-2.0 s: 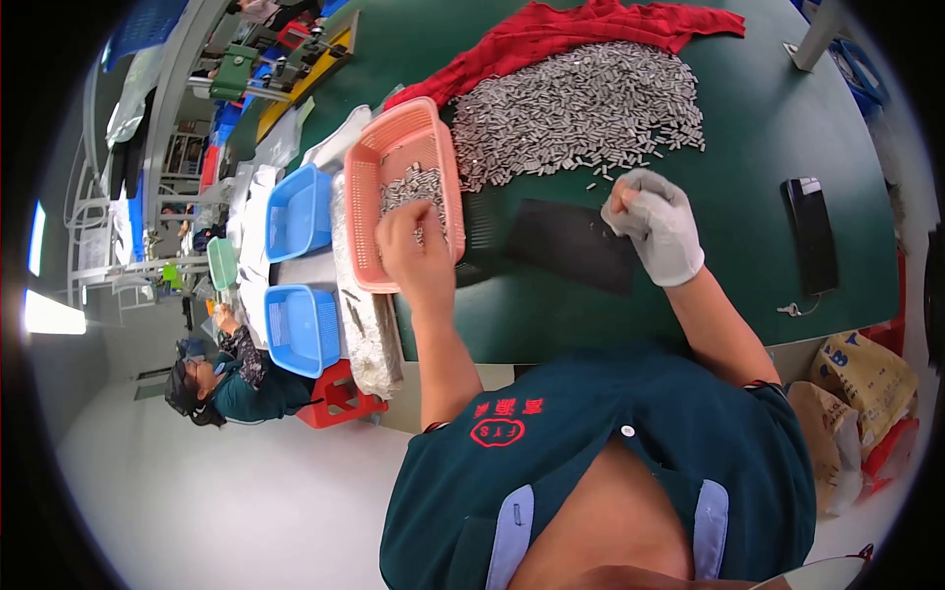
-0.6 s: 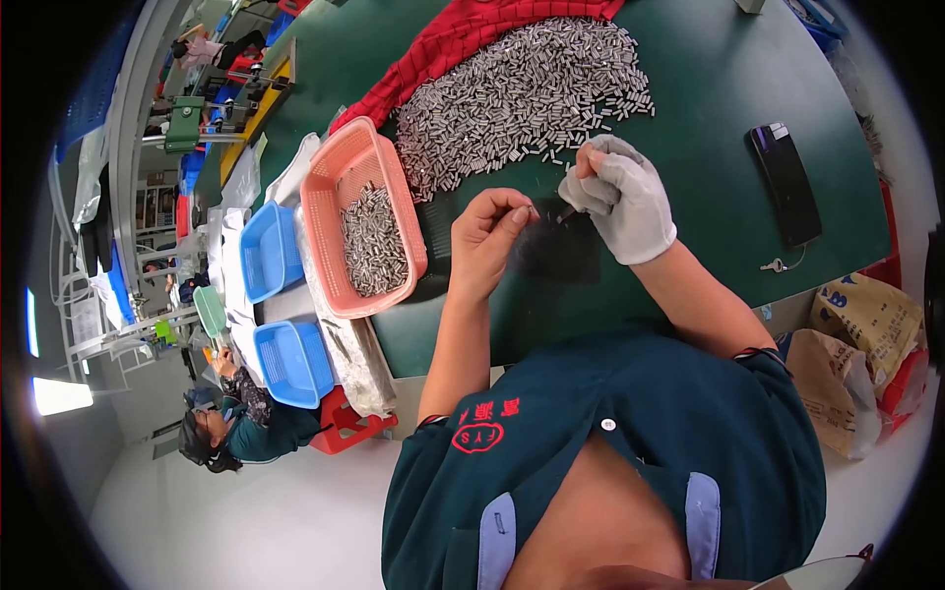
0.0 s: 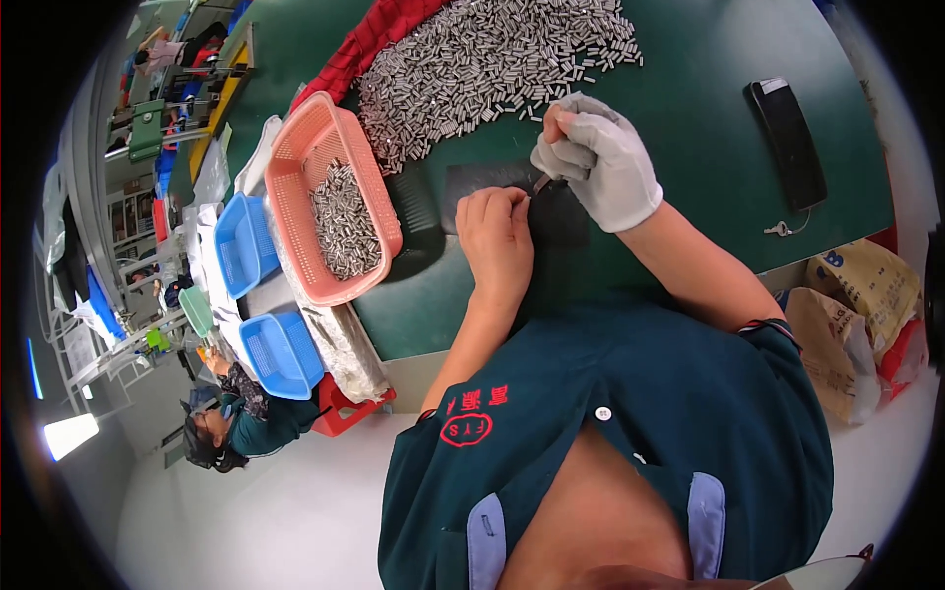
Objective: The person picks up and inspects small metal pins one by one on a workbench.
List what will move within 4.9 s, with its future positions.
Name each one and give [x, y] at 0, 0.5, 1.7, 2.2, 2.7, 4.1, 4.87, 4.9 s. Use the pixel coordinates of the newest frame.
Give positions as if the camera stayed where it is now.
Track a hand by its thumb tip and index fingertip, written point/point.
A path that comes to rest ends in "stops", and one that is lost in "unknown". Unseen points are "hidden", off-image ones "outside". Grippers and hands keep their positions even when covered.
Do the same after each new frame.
small metal pin: [530, 195] [530, 204] hidden hidden hidden [518, 201] [496, 212] [496, 212]
left hand: [522, 200]/[519, 195] [521, 209]/[520, 205] [522, 210]/[523, 209] [523, 214]/[524, 211] [525, 218]/[526, 211] [508, 205]/[505, 202] [487, 211]/[480, 212] [487, 210]/[480, 211]
right hand: [563, 112]/[560, 133] [599, 84]/[557, 143] [579, 99]/[552, 157] [559, 119]/[535, 174] [579, 94]/[562, 149] [562, 110]/[550, 162] [499, 209]/[496, 208] [500, 208]/[496, 208]

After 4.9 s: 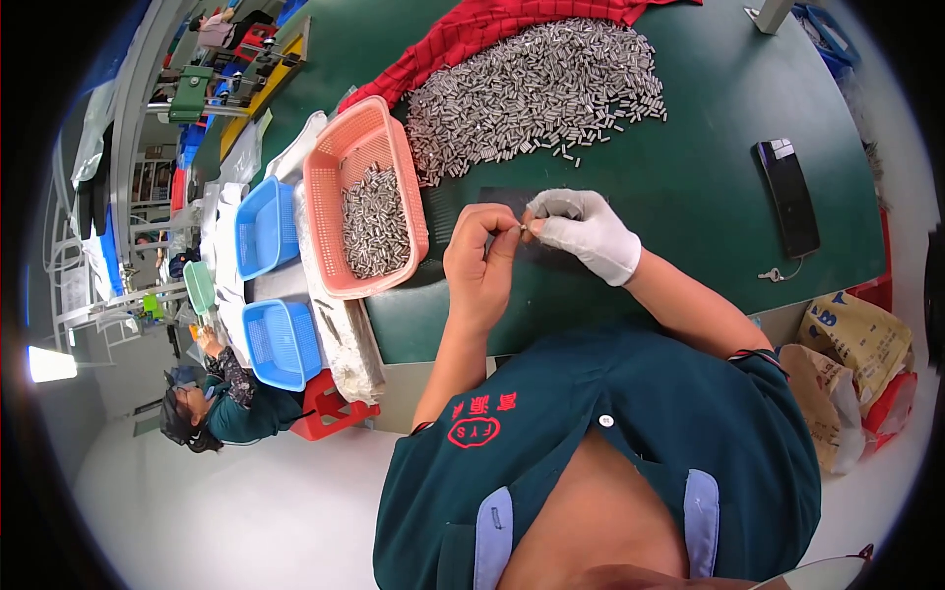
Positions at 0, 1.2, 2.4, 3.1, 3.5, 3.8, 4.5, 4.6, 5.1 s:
thin metal hand tool: hidden hidden [591, 186] [593, 183] [582, 197] [578, 200] [563, 214] stops
small metal pin: [524, 230] [537, 207] hidden hidden hidden hidden hidden hidden hidden
small metal pin: hidden hidden hidden [554, 159] [540, 185] [539, 202] [551, 234] stops
left hand: [516, 228]/[510, 228] [525, 211]/[521, 210] [530, 184]/[527, 177] [547, 163]/[543, 158] [533, 184]/[531, 180] [535, 207]/[532, 206] [543, 238]/[541, 235] stops
right hand: [529, 227]/[525, 227] [543, 204]/[540, 207] [640, 125]/[622, 143] [634, 127]/[620, 146] [619, 135]/[606, 157] [631, 129]/[600, 158] [617, 132]/[588, 182] [617, 132]/[588, 181] [605, 136]/[582, 181]

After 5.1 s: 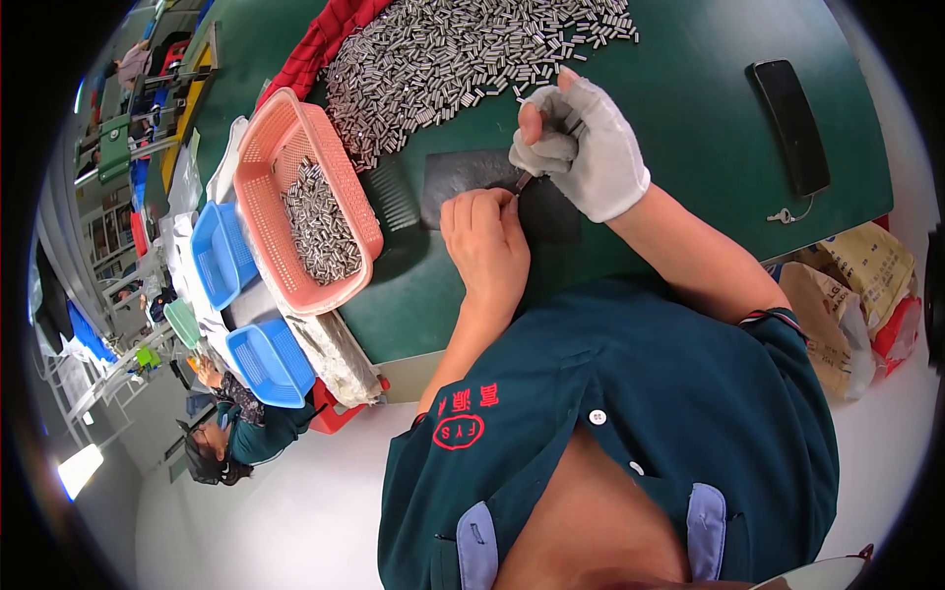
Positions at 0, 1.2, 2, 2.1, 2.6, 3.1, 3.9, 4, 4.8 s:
thin metal hand tool: [523, 181] hidden hidden hidden hidden hidden hidden hidden [568, 115]
small metal pin: [515, 196] [473, 203] [481, 207] [482, 201] [490, 188] [483, 190] hidden hidden hidden
left hand: [509, 201]/[506, 200] [470, 207]/[462, 206] [472, 209]/[465, 213] [473, 205]/[467, 210] [473, 198]/[472, 192] [468, 197]/[467, 197] [312, 238]/[301, 237] [323, 218]/[309, 217] [522, 103]/[522, 97]
right hand: [563, 72]/[542, 134] [498, 184]/[494, 188] [486, 207]/[482, 203] [485, 202]/[482, 198] [497, 178]/[488, 182] [490, 180]/[484, 183] [521, 124]/[519, 156] [531, 112]/[526, 144] [634, 42]/[615, 72]

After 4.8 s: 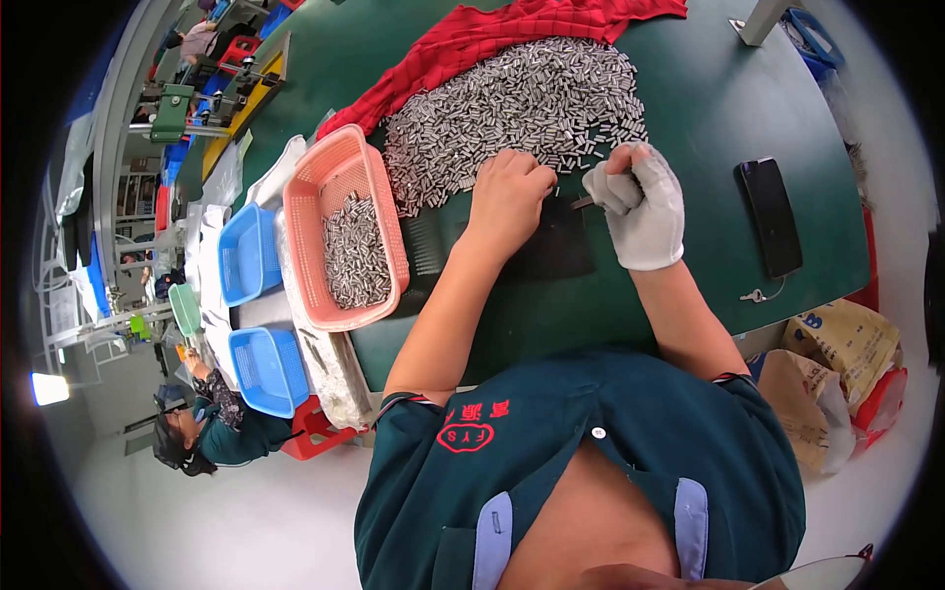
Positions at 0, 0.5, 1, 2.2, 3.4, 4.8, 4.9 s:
thin metal hand tool: [582, 202] [573, 214] [561, 229] [545, 237] hidden hidden hidden
small metal pin: hidden [522, 205] [515, 228] [532, 256] hidden [501, 259] [494, 258]
left hand: [546, 187]/[547, 182] [516, 200]/[518, 195] [508, 226]/[511, 221] [524, 259]/[525, 254] [524, 256]/[526, 255] [494, 259]/[489, 257] [485, 259]/[480, 257]
right hand: [639, 148]/[621, 172] [618, 160]/[600, 184] [596, 171]/[580, 198] [607, 158]/[567, 204] [563, 181]/[545, 225] [508, 258]/[500, 260] [508, 258]/[501, 258]

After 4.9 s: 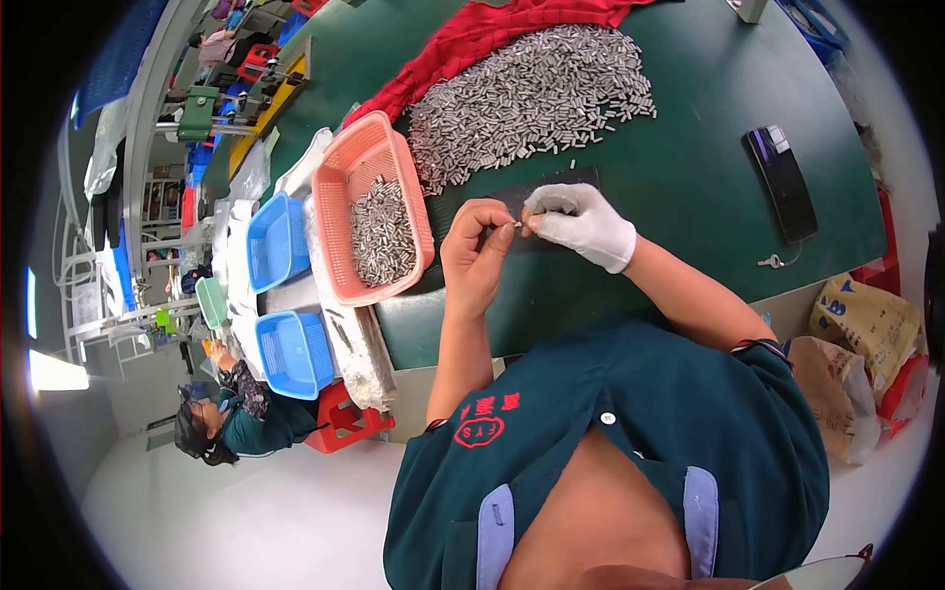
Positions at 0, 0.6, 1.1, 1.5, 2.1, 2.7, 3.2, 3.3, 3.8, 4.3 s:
thin metal hand tool: hidden [592, 174] [599, 168] [594, 175] [574, 200] [568, 207] [565, 207] [565, 206] [564, 208] hidden
small metal pin: hidden hidden hidden [556, 182] [539, 202] [558, 226] [556, 231] [556, 231] [556, 232] hidden
left hand: [509, 225]/[505, 223] [492, 182]/[491, 175] [576, 165]/[569, 162] [550, 179]/[550, 176] [533, 205]/[531, 198] [550, 230]/[547, 228] stops
right hand: [531, 222]/[525, 224] [632, 121]/[626, 139] [645, 115]/[638, 134] [639, 121]/[632, 141] [605, 145]/[604, 163] [625, 124]/[592, 175] [615, 130]/[591, 181] [615, 130]/[590, 180] [602, 135]/[582, 183] [586, 154]/[570, 200]

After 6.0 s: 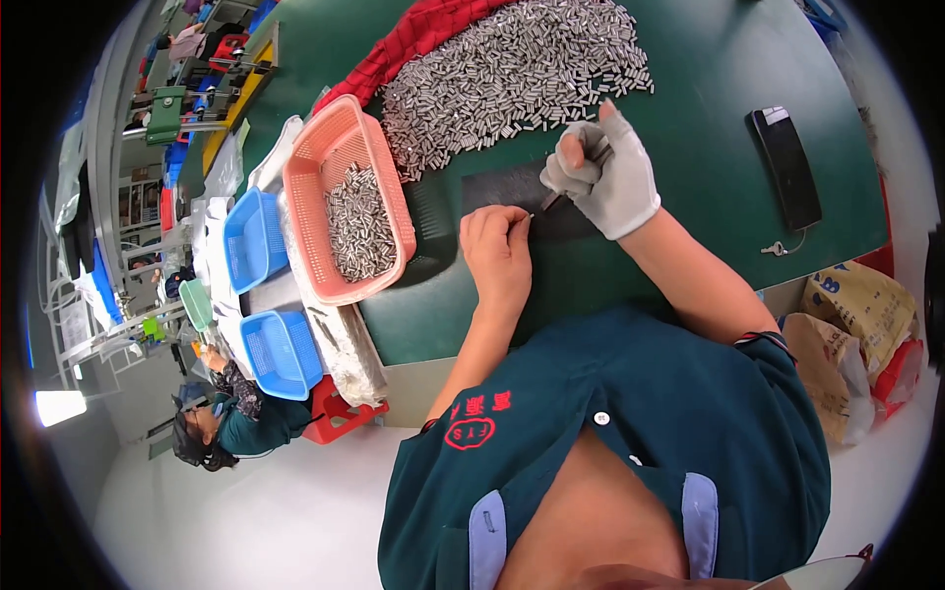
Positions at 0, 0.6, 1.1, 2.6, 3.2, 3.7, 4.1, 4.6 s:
thin metal hand tool: [551, 199] [544, 198] [543, 198] [544, 199] [542, 202] [547, 200] [568, 176] [570, 183]
small metal pin: [530, 215] [535, 218] hidden [535, 220] [535, 219] [478, 214] hidden hidden
right hand: [606, 103]/[583, 162] [595, 110]/[582, 166] [591, 110]/[580, 166] [575, 115]/[573, 164] [569, 117]/[561, 174] [595, 115]/[584, 173] [634, 91]/[615, 145] [612, 104]/[602, 150]

